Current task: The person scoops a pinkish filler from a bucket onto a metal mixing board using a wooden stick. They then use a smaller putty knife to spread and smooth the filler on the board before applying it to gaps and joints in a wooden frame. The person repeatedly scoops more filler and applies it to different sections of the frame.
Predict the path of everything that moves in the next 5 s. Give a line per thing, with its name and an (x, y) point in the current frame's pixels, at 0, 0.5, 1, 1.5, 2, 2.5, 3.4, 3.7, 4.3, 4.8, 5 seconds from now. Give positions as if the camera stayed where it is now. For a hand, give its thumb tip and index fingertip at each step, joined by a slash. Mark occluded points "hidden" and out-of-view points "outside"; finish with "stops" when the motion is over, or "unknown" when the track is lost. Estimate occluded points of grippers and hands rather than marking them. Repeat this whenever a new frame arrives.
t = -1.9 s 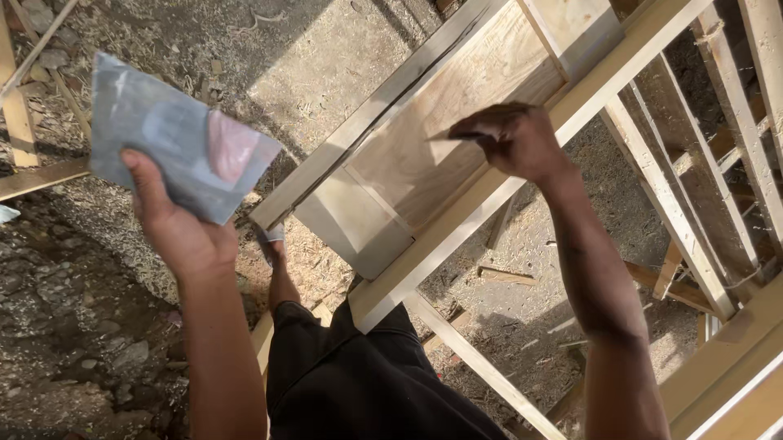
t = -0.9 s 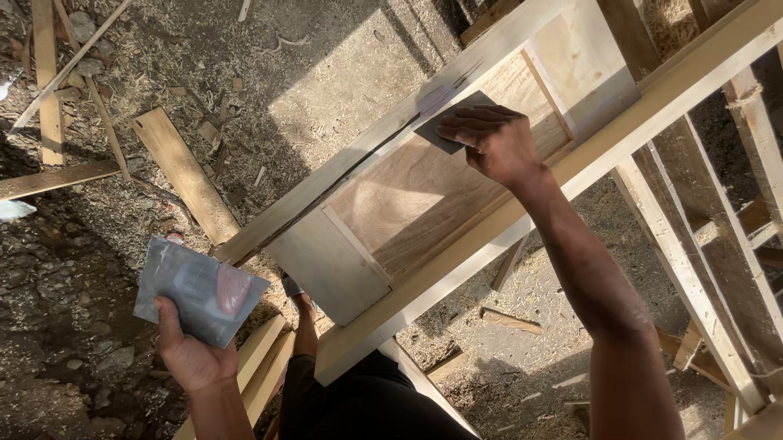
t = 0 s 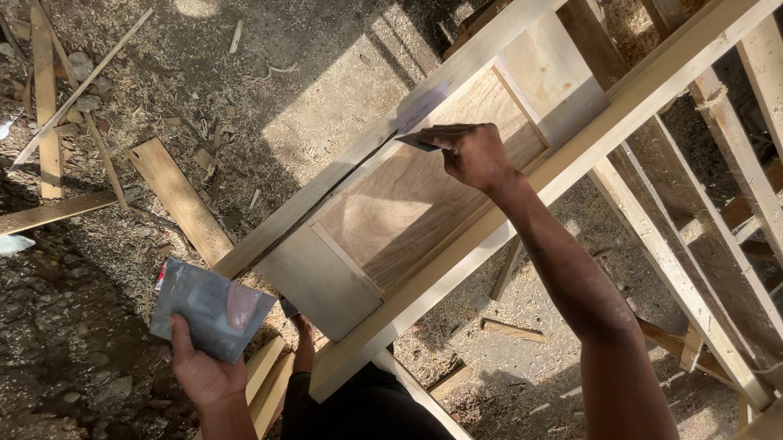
large metal mixing board: (210, 310) (194, 323) (162, 355) (192, 353) (210, 332) (285, 250) (198, 289) (216, 301) (227, 311) (216, 335) (221, 328)
small metal putty scraper: (431, 138) (427, 99) (338, 192) (406, 151) (403, 204) (369, 278) (399, 132) (408, 146) (411, 193) (379, 173) (378, 183)
left hand: (170, 320)/(184, 296) (149, 335)/(167, 308) (118, 368)/(139, 341) (150, 368)/(166, 341) (168, 347)/(183, 317) (266, 269)/(301, 271) (159, 315)/(177, 288) (179, 322)/(195, 299) (189, 328)/(210, 304) (178, 355)/(196, 328) (182, 348)/(199, 322)
right hand: (454, 147)/(431, 137) (449, 110)/(433, 78) (364, 211)/(344, 190) (423, 173)/(390, 163) (423, 210)/(391, 207) (375, 293)/(348, 305) (416, 138)/(388, 140) (425, 164)/(391, 157) (432, 201)/(397, 194) (394, 190)/(361, 182) (393, 198)/(361, 189)

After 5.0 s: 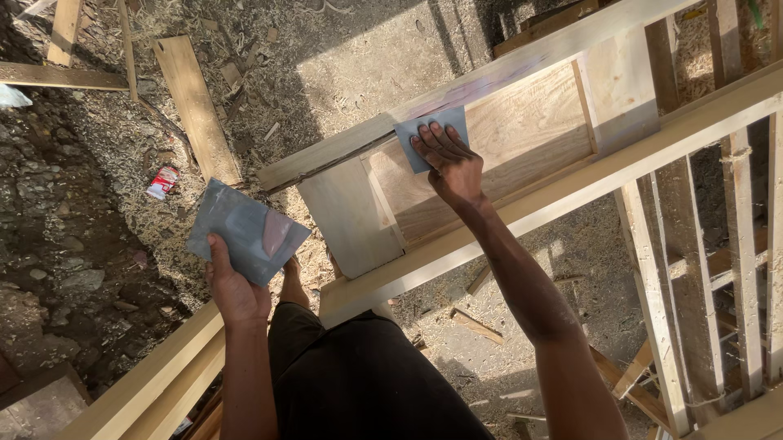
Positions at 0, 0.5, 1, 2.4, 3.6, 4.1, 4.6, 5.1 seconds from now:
large metal mixing board: (246, 232) (227, 239) (196, 250) (284, 207) (193, 255) (211, 251) (199, 255) (169, 270)
small metal putty scraper: (432, 137) (558, 44) (410, 107) (397, 234) (435, 128) (432, 144) (473, 87) (352, 157)
left hand: (208, 239)/(223, 221) (187, 248)/(205, 229) (154, 257)/(172, 238) (254, 216)/(284, 229) (154, 269)/(168, 249) (172, 263)/(186, 243) (161, 270)/(182, 249) (128, 286)/(151, 270)
right hand: (440, 156)/(415, 138) (570, 61)/(567, 40) (413, 134)/(414, 114) (396, 247)/(381, 246) (442, 143)/(418, 131) (443, 158)/(418, 147) (486, 101)/(479, 94) (373, 176)/(360, 158)

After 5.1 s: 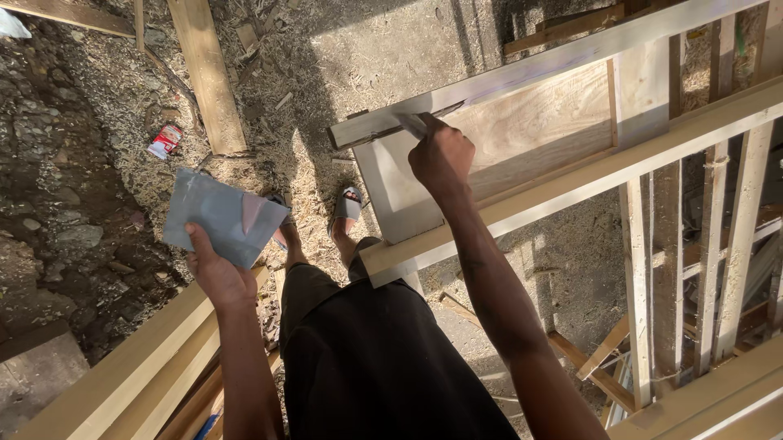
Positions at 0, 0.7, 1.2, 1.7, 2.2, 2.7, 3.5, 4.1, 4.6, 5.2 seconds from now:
large metal mixing board: (224, 218) (259, 216) (271, 206) (353, 169) (312, 154) (267, 194) (281, 194) (255, 214) (257, 204) (310, 195)
small metal putty scraper: (412, 123) (452, 122) (445, 191) (434, 196) (447, 177) (469, 111) (444, 147) (468, 96) (368, 186) (397, 226)
left hand: (188, 228)/(203, 217) (227, 223)/(236, 210) (240, 212)/(250, 195) (337, 179)/(355, 188) (289, 163)/(312, 176) (238, 204)/(246, 187) (250, 199)/(258, 187) (223, 220)/(227, 203) (222, 212)/(239, 198) (275, 214)/(302, 191)
right hand: (431, 144)/(420, 125) (457, 142)/(436, 124) (453, 195)/(433, 183) (433, 214)/(414, 205) (469, 182)/(441, 178) (474, 134)/(454, 116) (447, 156)/(428, 145) (471, 114)/(471, 90) (369, 194)/(362, 181) (390, 244)/(394, 235)

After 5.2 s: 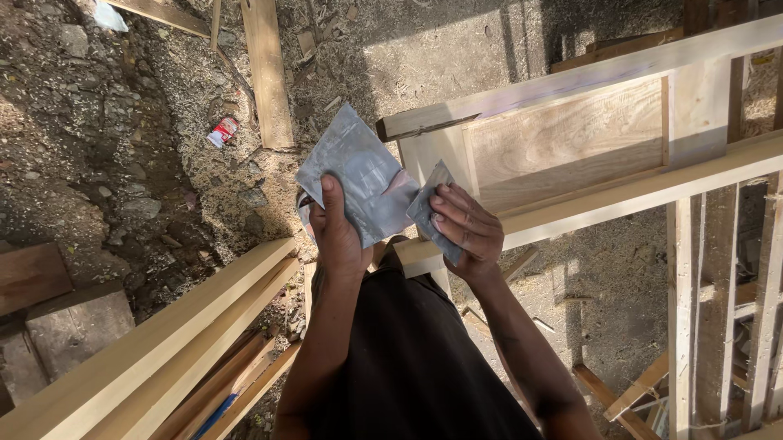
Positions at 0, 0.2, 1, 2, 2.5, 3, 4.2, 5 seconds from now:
large metal mixing board: (356, 175) (360, 177) (344, 91) (324, 172) (329, 174) (318, 172) (300, 187) (342, 173)
small metal putty scraper: (434, 210) (459, 198) (487, 139) (475, 139) (457, 151) (428, 159) (399, 168) (415, 228)
left hand: (324, 186)/(348, 172) (321, 191)/(346, 176) (309, 103)/(334, 99) (295, 176)/(311, 171) (300, 176)/(316, 169) (289, 177)/(303, 168) (270, 190)/(284, 180) (309, 185)/(333, 167)
right hand: (426, 228)/(431, 218) (459, 205)/(450, 200) (508, 153)/(486, 132) (474, 160)/(460, 136) (452, 171)/(440, 142) (433, 170)/(415, 149) (398, 176)/(407, 164) (404, 247)/(416, 241)

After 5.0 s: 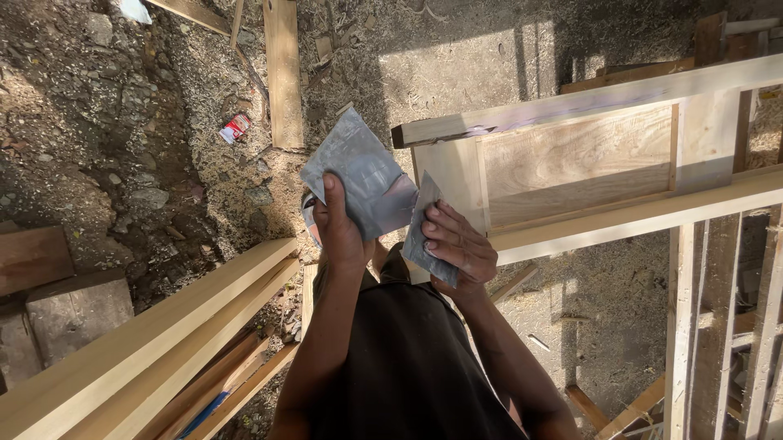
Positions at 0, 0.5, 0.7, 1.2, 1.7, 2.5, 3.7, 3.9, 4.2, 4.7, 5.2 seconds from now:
large metal mixing board: (358, 172) (366, 158) (378, 154) (292, 176) (298, 191) (313, 188) (292, 141) (295, 166) (301, 192) (298, 191) (305, 194)
small metal putty scraper: (429, 230) (473, 202) (461, 204) (503, 125) (498, 146) (454, 162) (450, 153) (456, 137) (463, 139) (455, 154) (480, 154)
left hand: (326, 182)/(349, 167) (342, 166)/(365, 184) (355, 163)/(375, 187) (258, 184)/(274, 172) (268, 194)/(279, 185) (283, 187)/(296, 182) (259, 147)/(282, 151) (262, 170)/(283, 171) (272, 193)/(284, 185) (270, 192)/(281, 183) (277, 190)/(290, 187)
right hand: (417, 248)/(430, 243) (460, 213)/(457, 203) (471, 224)/(445, 212) (515, 134)/(501, 123) (495, 163)/(482, 140) (445, 183)/(436, 154) (471, 161)/(451, 148) (474, 142)/(449, 134) (469, 153)/(448, 138) (453, 172)/(440, 152) (494, 163)/(484, 151)

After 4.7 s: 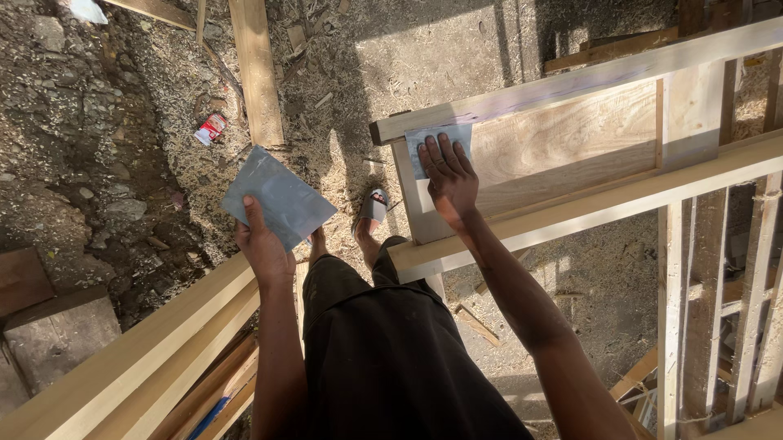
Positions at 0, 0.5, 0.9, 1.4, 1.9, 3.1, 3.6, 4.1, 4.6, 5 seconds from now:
large metal mixing board: (278, 198) (286, 200) (278, 202) (270, 184) (308, 175) (271, 153) (312, 105) (251, 135) (258, 156) (242, 154)
small metal putty scraper: (438, 149) (463, 148) (544, 97) (430, 118) (413, 195) (414, 187) (378, 210) (482, 118) (457, 146) (426, 150)
left hand: (247, 202)/(259, 191) (256, 199)/(269, 194) (246, 202)/(252, 191) (239, 184)/(254, 178) (275, 180)/(297, 187) (231, 156)/(259, 183) (274, 86)/(301, 107) (215, 115)/(230, 121) (223, 139)/(233, 141) (206, 132)/(223, 135)
right hand: (438, 168)/(423, 148) (478, 157)/(468, 145) (550, 110)/(552, 103) (427, 147)/(429, 132) (409, 197)/(408, 184) (427, 197)/(411, 174) (400, 232)/(376, 203) (496, 140)/(479, 113) (438, 153)/(454, 127) (404, 162)/(422, 130)

